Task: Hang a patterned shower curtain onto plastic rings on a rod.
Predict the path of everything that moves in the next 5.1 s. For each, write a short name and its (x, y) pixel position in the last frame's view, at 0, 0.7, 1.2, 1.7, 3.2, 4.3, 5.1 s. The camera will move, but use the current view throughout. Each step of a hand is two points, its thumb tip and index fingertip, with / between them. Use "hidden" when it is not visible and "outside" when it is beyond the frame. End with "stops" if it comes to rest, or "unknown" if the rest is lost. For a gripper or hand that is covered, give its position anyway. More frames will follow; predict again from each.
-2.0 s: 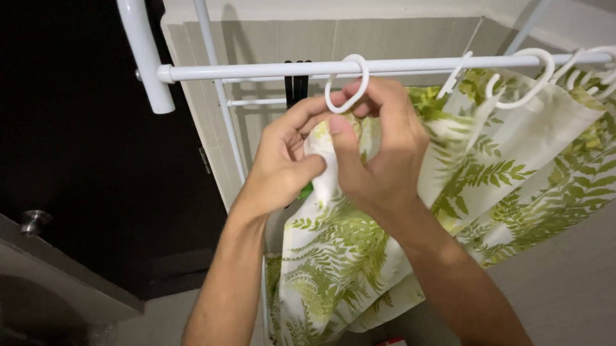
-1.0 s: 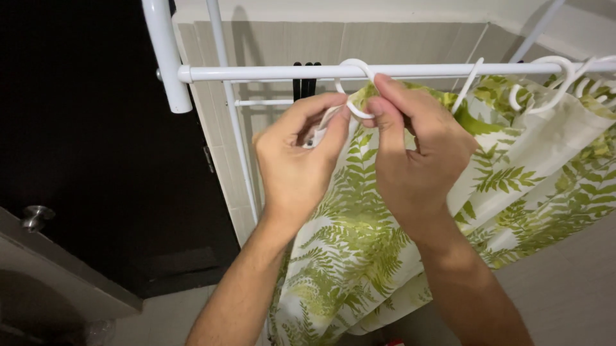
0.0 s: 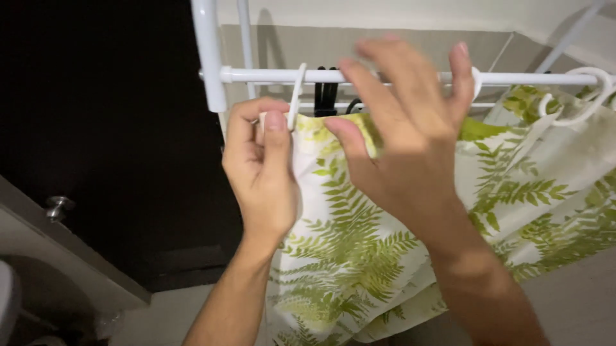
fern-patterned shower curtain: (404, 231) (371, 221) (383, 206) (390, 192) (390, 216) (385, 209) (367, 206)
white plastic curtain ring: (297, 96) (240, 85) outside outside outside stops
white plastic curtain ring: (475, 85) (475, 85) (475, 85) (475, 85) (312, 71) outside hidden
white plastic curtain ring: (577, 96) (577, 96) (577, 96) (577, 96) (577, 96) (577, 96) (275, 66)
left hand: (279, 118)/(286, 113) (235, 100)/(229, 95) outside outside (307, 93)/(300, 68) outside (282, 89)/(271, 80)
right hand: (335, 115)/(345, 66) (271, 67)/(264, 54) unknown

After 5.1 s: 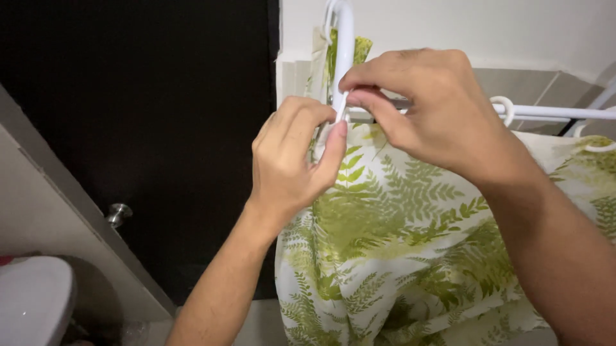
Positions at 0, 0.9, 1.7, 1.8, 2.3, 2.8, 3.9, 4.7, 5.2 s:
fern-patterned shower curtain: (414, 235) (407, 231) (503, 254) (503, 254) outside outside outside outside outside
white plastic curtain ring: (342, 106) (320, 13) (325, 20) (325, 20) hidden hidden hidden hidden hidden
left hand: (338, 123)/(330, 115) (307, 27)/(303, 27) (464, 144)/(511, 104) (470, 149)/(539, 110) outside/(612, 75) outside outside outside outside

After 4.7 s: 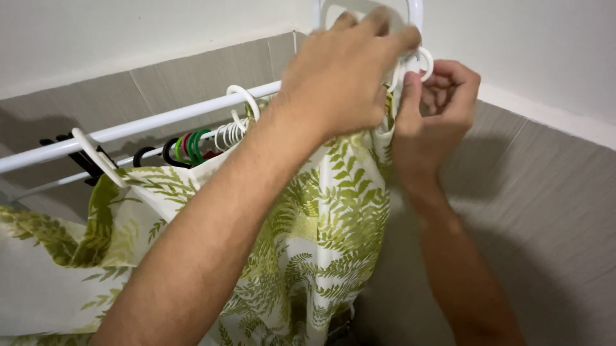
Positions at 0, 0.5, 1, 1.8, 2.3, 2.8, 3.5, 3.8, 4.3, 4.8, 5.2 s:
fern-patterned shower curtain: (289, 226) (302, 227) (298, 231) (272, 223) (256, 212) (243, 226) (270, 231) (279, 244) (288, 239) (287, 237) (285, 233)
white plastic curtain ring: (418, 63) (417, 66) (420, 65) (340, 3) outside outside outside hidden hidden hidden hidden
white plastic curtain ring: (363, 66) (363, 66) (363, 66) (363, 66) (363, 66) (363, 66) (393, 61) (411, 76) (412, 65) (410, 66) (415, 68)
left hand: (372, 82)/(408, 36) (369, 82)/(398, 47) (384, 84)/(399, 42) (348, 79)/(339, 42) (338, 79)/(303, 94) (330, 62)/(327, 50) (384, 58)/(381, 44) (408, 57)/(397, 56) (397, 52)/(399, 45) (405, 54)/(400, 42) (398, 53)/(397, 42)
right hand: (413, 75)/(435, 63) (426, 70)/(427, 62) (415, 80)/(423, 63) unknown

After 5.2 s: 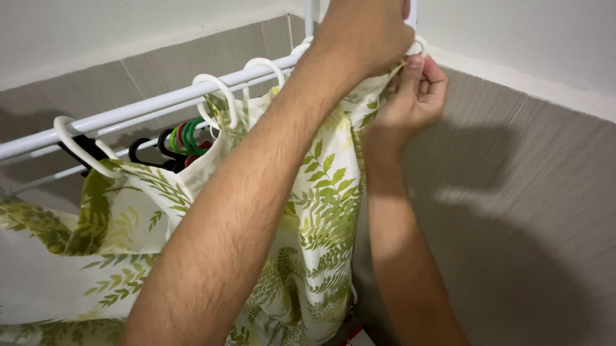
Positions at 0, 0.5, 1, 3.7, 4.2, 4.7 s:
fern-patterned shower curtain: (284, 226) (285, 227) (288, 229) hidden (273, 209) (278, 202)
left hand: (400, 30)/(399, 18) (402, 26)/(393, 29) (409, 32)/(396, 36) unknown
right hand: (415, 62)/(415, 58) (414, 62)/(414, 65) (428, 66)/(427, 68) unknown

